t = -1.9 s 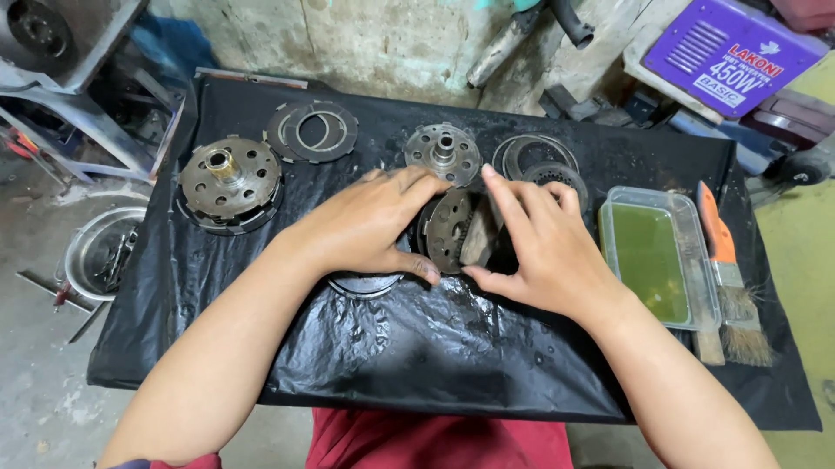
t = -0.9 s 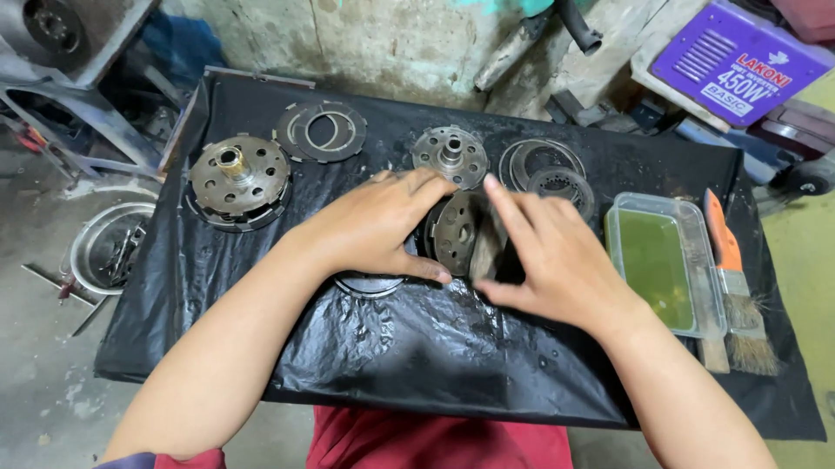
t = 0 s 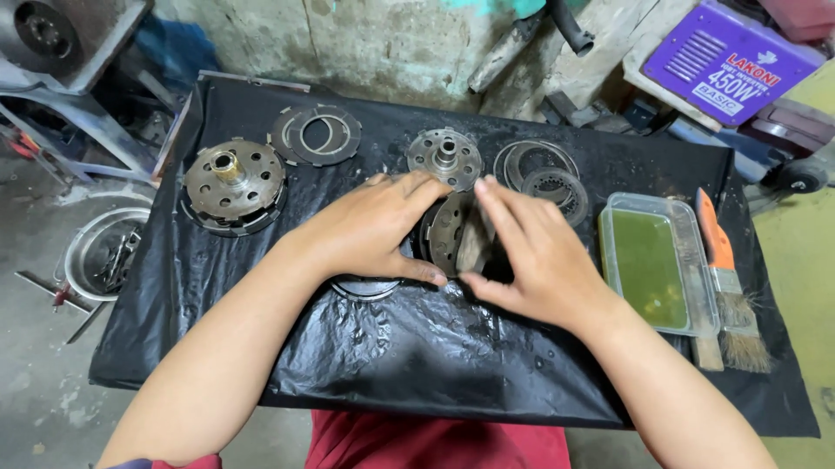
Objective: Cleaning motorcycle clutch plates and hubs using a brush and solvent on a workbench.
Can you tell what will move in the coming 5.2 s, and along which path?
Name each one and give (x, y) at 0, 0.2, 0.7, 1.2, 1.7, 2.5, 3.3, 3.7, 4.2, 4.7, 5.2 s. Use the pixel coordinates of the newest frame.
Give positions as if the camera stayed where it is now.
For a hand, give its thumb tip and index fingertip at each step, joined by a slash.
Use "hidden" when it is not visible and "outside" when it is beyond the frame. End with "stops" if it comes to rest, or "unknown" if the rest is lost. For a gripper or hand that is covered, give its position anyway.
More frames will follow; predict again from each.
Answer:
small wooden block scrub brush: (475, 238) (471, 235) (475, 231) (466, 238) (471, 217) (475, 231) (525, 188) (536, 179) (481, 224) (469, 231) (493, 204)
left hand: (446, 293)/(446, 196) (444, 291)/(446, 195) (440, 294)/(447, 195) (437, 294)/(444, 197) (435, 290)/(446, 196) (434, 280)/(444, 200) (429, 278)/(445, 197) (429, 277)/(448, 195) (427, 276)/(443, 201) stops
right hand: (464, 278)/(477, 184) (464, 276)/(476, 185) (462, 271)/(485, 180) (453, 284)/(475, 191) (457, 254)/(491, 181) (470, 277)/(480, 194) (500, 226)/(553, 142) (531, 219)/(552, 155) (486, 256)/(479, 198) (475, 258)/(467, 233) (505, 233)/(500, 188)

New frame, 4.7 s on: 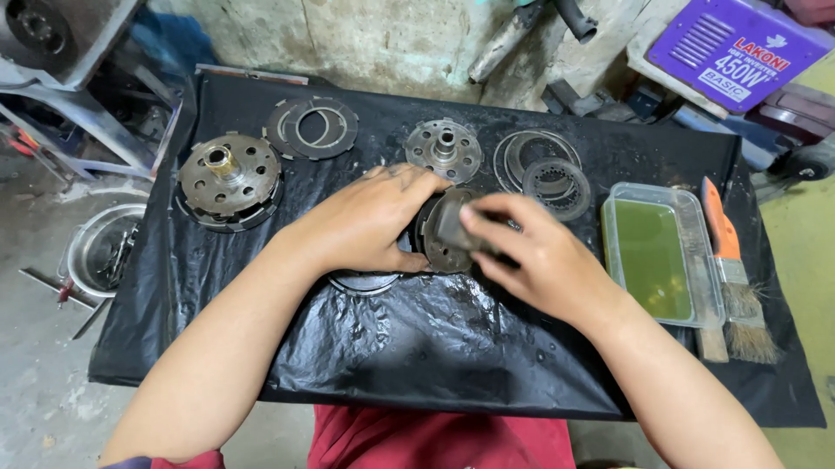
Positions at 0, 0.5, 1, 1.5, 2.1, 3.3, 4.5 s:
small wooden block scrub brush: (467, 225) (491, 198) (637, 155) (778, 216) (749, 225) hidden (730, 237)
long wooden-handled wire brush: (699, 276) (699, 276) (699, 276) (699, 276) (699, 276) (702, 261) (704, 232)
right hand: (473, 253)/(465, 228) (504, 227)/(498, 181) (623, 193)/(630, 105) (778, 240)/(781, 186) (738, 239)/(749, 204) (666, 188)/(671, 184) (674, 140)/(713, 133)

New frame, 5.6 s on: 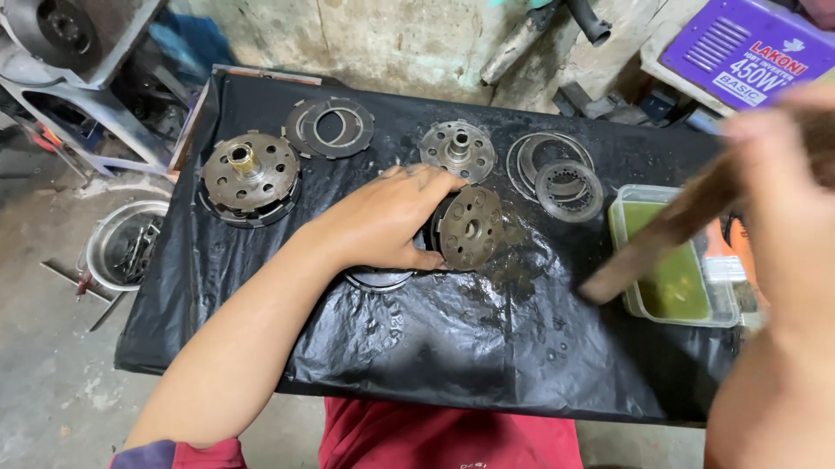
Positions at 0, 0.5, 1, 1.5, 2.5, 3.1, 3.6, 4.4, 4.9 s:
long wooden-handled wire brush: (698, 205) (580, 226) (559, 187) (528, 208) (531, 191) (529, 204) (549, 190) (563, 189) (551, 195)
right hand: (745, 116)/(763, 116) (544, 273)/(567, 234) (517, 226)/(496, 191) (503, 231)/(493, 215) (501, 210)/(509, 196) (496, 221)/(511, 211) (515, 214)/(522, 201) (533, 205)/(535, 193) (513, 229)/(530, 221)

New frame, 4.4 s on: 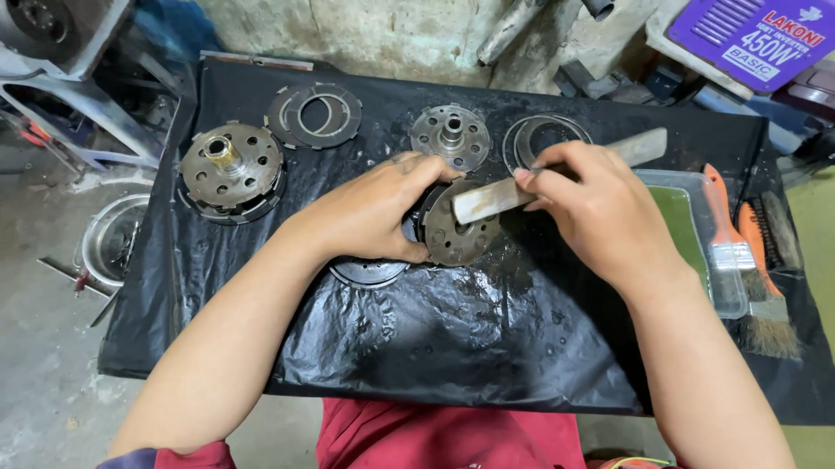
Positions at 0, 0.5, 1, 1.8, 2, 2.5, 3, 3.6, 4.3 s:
long wooden-handled wire brush: (561, 176) (549, 183) (544, 186) (521, 206) (559, 183) (538, 199) (579, 175) (549, 194) (525, 207)
right hand: (529, 194)/(531, 181) (508, 220)/(525, 211) (505, 218)/(518, 209) (495, 240)/(496, 231) (518, 216)/(532, 206) (524, 233)/(507, 226) (544, 208)/(539, 199) (529, 232)/(513, 222) (497, 237)/(499, 229)

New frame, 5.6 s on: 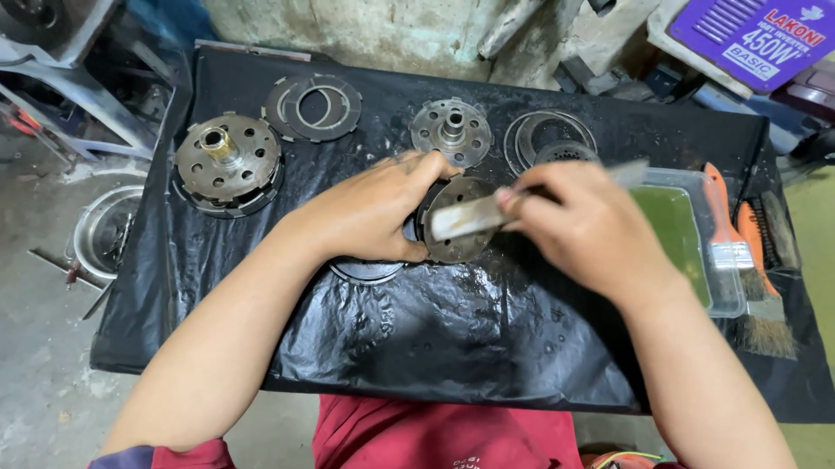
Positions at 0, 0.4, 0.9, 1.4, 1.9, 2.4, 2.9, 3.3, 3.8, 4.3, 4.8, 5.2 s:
long wooden-handled wire brush: (540, 198) (544, 193) (551, 183) (550, 182) (533, 188) (554, 174) (523, 194) (534, 184) (575, 161) (534, 183) (549, 171) (553, 169)
right hand: (501, 215)/(521, 205) (509, 216)/(521, 202) (511, 201)/(530, 190) (507, 199)/(528, 195) (490, 208)/(509, 200) (517, 191)/(530, 186) (490, 210)/(501, 203) (494, 204)/(511, 194) (546, 175)/(554, 169) (500, 195)/(515, 187) (513, 191)/(527, 181) (532, 188)/(532, 178)

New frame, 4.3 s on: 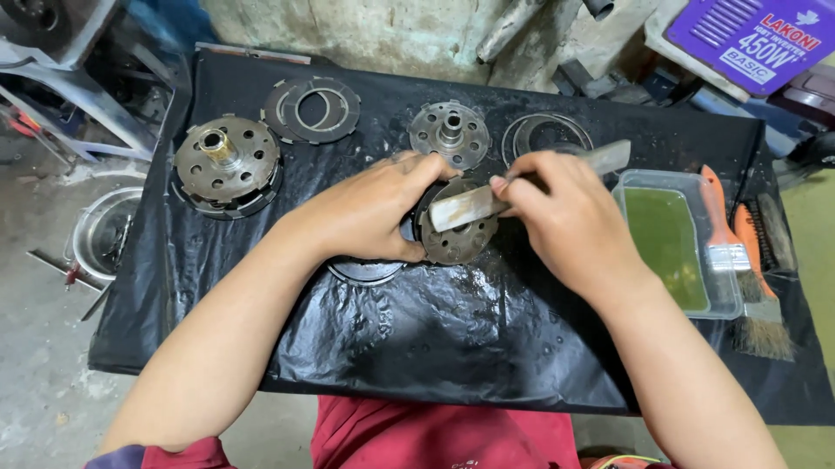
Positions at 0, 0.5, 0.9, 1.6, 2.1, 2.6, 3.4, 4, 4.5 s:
long wooden-handled wire brush: (531, 185) (546, 173) (550, 171) (543, 176) (531, 184) (548, 179) (520, 194) (526, 192) (546, 177)
left hand: (419, 261)/(451, 180) (420, 261)/(452, 180) (422, 259)/(448, 182) (420, 260)/(448, 183) (421, 262)/(450, 185) (423, 274)/(460, 169) (431, 281)/(461, 180) stops
right hand: (497, 196)/(512, 189) (510, 193)/(524, 183) (529, 190)/(529, 180) (521, 193)/(521, 188) (509, 195)/(509, 196) (529, 197)/(524, 187) (501, 207)/(503, 202) (506, 204)/(509, 201) (524, 192)/(522, 188)

